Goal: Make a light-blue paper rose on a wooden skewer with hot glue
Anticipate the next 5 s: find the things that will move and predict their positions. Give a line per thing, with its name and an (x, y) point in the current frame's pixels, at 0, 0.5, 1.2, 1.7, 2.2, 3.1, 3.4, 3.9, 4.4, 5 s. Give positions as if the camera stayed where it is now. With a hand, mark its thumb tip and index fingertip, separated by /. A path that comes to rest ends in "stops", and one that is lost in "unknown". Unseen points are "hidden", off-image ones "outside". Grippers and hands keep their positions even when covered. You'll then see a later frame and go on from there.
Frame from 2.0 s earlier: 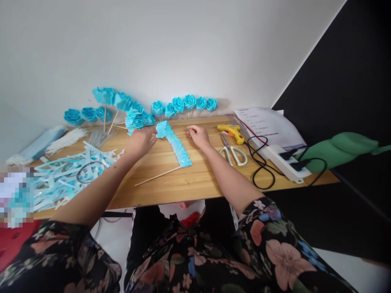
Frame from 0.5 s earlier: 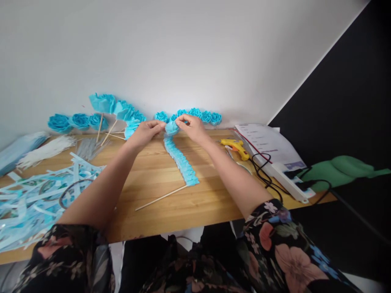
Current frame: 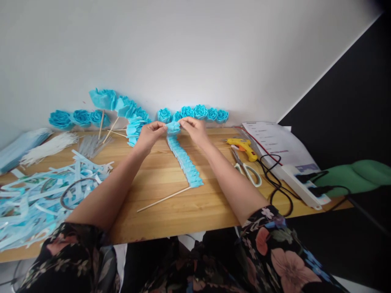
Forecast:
wooden skewer: (164, 199) (164, 199) (164, 199) (164, 199) (164, 199) (178, 191) (177, 193) (169, 196) stops
white-handled scissors: (245, 169) (245, 169) (245, 169) (245, 169) (245, 169) (245, 169) (245, 169) (245, 169) (239, 170) (230, 154)
yellow hot glue gun: (244, 147) (244, 147) (244, 147) (244, 147) (244, 147) (244, 147) (244, 147) (244, 147) (244, 147) (236, 143)
left hand: (169, 127)/(166, 130) (172, 129)/(168, 131) (165, 123)/(165, 126) (165, 124)/(167, 125) (163, 122)/(163, 127) (175, 194)/(170, 197) (173, 193)/(169, 196) (164, 195)/(162, 197) stops
right hand: (181, 120)/(177, 124) (179, 122)/(177, 126) (183, 120)/(183, 123) (180, 120)/(177, 118) (184, 128)/(185, 138) (181, 133)/(182, 141) (180, 135)/(181, 142) (191, 147)/(187, 147) (238, 177)/(234, 168) (239, 146)/(236, 143)

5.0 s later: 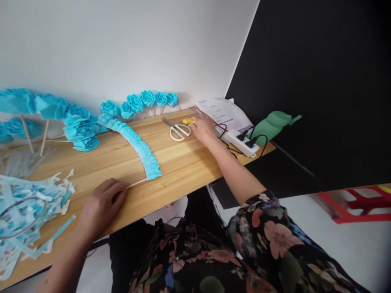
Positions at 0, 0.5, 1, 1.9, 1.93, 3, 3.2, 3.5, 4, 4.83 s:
white-handled scissors: (177, 129) (177, 129) (177, 129) (177, 129) (177, 129) (177, 129) (175, 125) (171, 128) (168, 131) (168, 131)
yellow hot glue gun: (190, 122) (194, 122) (173, 117) (161, 117) (162, 116) (179, 115) (183, 118) stops
right hand: (192, 124)/(190, 122) (200, 125)/(204, 126) (178, 121)/(179, 126) (165, 125)/(165, 126) (166, 125)/(166, 126) (182, 120)/(183, 121) (180, 130)/(181, 127) (173, 130)/(176, 125) (160, 128)/(157, 130) (122, 123)/(124, 129)

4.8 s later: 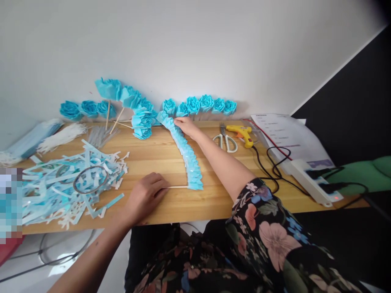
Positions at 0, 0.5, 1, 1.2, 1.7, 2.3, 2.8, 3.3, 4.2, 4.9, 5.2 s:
light-blue pleated paper strip: (182, 145) (201, 125) (214, 116) (215, 115) (209, 117) (209, 118) (207, 117) (208, 118) (207, 118) (204, 119) (204, 119)
wooden skewer: (173, 187) (173, 170) (172, 163) (172, 165) (171, 166) (171, 165) (171, 165) stops
left hand: (167, 186)/(169, 189) (166, 166)/(166, 168) (167, 162)/(167, 164) (165, 161)/(165, 164) (166, 162)/(165, 167) (167, 163)/(165, 167) (167, 162)/(165, 166) (167, 163)/(165, 166) (164, 160)/(161, 163) stops
right hand: (173, 121)/(173, 127) (206, 93)/(204, 98) (222, 85)/(219, 92) (222, 86)/(223, 90) (213, 91)/(215, 91) (214, 88)/(213, 95) (214, 89)/(211, 94) (214, 90)/(213, 95) (212, 88)/(213, 95) (209, 92)/(211, 98) (209, 93)/(210, 97)

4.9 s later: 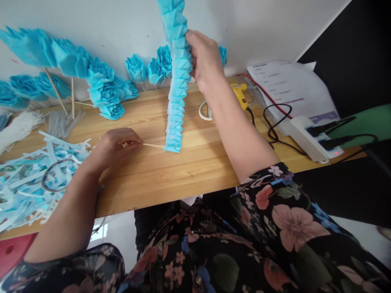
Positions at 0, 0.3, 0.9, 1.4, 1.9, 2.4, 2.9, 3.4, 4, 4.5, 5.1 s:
light-blue pleated paper strip: (180, 77) (179, 78) (179, 77) (179, 77) (177, 78) (174, 90) (174, 100) (173, 109) (173, 113) (166, 102) (166, 103)
right hand: (184, 33)/(187, 42) (184, 33)/(186, 41) (179, 32)/(185, 41) (181, 30)/(185, 41) (176, 39)/(185, 50) (171, 44)/(173, 59) unknown

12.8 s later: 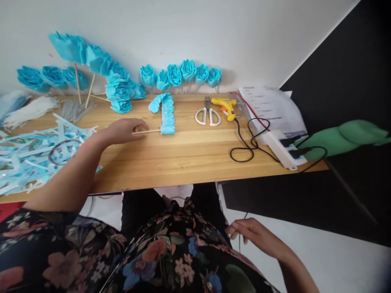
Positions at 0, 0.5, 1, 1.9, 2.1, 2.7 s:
light-blue pleated paper strip: (167, 109) (167, 109) (170, 118) (164, 106) stops
right hand: (230, 222)/(227, 236) (188, 117)/(179, 113) (162, 100)/(154, 98) (169, 81)/(168, 83) stops

